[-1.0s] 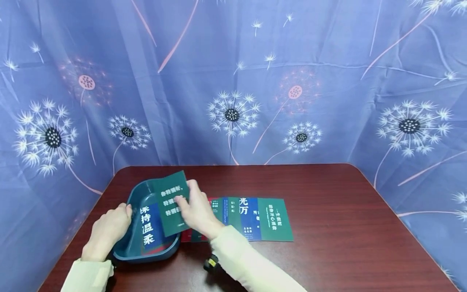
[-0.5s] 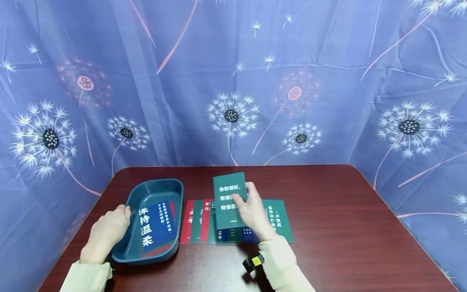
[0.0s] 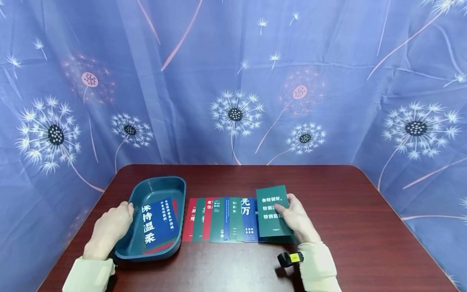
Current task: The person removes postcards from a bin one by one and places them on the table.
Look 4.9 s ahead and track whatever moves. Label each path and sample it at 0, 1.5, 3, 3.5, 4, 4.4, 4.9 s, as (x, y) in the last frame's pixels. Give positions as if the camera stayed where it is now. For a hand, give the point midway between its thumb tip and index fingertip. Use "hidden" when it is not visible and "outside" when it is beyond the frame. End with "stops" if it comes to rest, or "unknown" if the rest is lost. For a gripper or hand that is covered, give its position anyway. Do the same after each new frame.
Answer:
green postcard reading 你特别好: (274, 211) (282, 220) stops
right hand: (279, 203) (295, 212) (196, 208) (158, 219) (155, 220) (158, 222) (159, 217)

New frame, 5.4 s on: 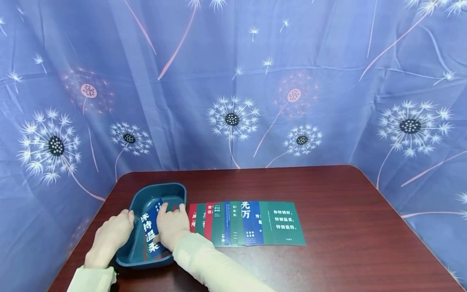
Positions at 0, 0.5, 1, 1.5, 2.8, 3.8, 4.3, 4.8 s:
blue postcard reading 保持温柔: (153, 226) (154, 224) (154, 211) (165, 197) (278, 199) (293, 219) stops
right hand: (160, 222) (161, 219) (161, 213) (174, 196) (287, 193) (304, 212) stops

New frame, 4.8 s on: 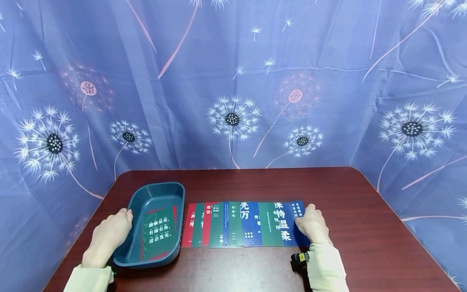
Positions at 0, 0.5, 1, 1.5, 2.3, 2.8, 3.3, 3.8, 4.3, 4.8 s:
green postcard reading 做颗星星: (158, 231) (158, 231) (158, 231) (158, 231) (158, 231) (154, 231) (154, 230) (155, 229) (151, 217) (158, 204)
right hand: (306, 215) (305, 215) (285, 190) (221, 181) (158, 220) (152, 225) (152, 224) (160, 214) (159, 212) (162, 199)

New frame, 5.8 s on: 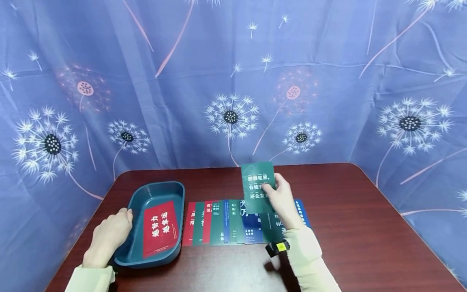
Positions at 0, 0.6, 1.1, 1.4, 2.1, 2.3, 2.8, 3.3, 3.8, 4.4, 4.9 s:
green postcard reading 做颗星星: (259, 187) (296, 207) (305, 214) (305, 216) (304, 219) stops
right hand: (265, 182) (300, 198) (311, 208) (311, 210) (314, 212) (315, 213) (313, 211) (292, 199) (268, 197) (210, 207) (170, 214)

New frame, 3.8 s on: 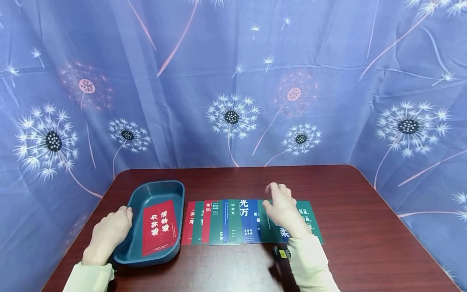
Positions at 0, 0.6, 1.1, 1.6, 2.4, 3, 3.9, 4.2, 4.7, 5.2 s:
red postcard reading 越努力越幸运: (159, 227) (159, 227) (159, 227) (159, 227) (157, 227) (153, 226) (151, 222) (150, 220) (154, 195) (193, 179)
right hand: (268, 197) (210, 207) (170, 213) (156, 219) (151, 225) (154, 222) (157, 218) (157, 215) (159, 193) (199, 176)

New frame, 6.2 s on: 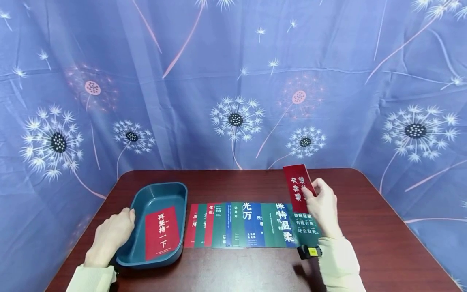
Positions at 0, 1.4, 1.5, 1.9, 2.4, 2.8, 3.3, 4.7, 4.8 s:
red postcard reading 越努力越幸运: (300, 189) hidden hidden (312, 224) (313, 226) stops

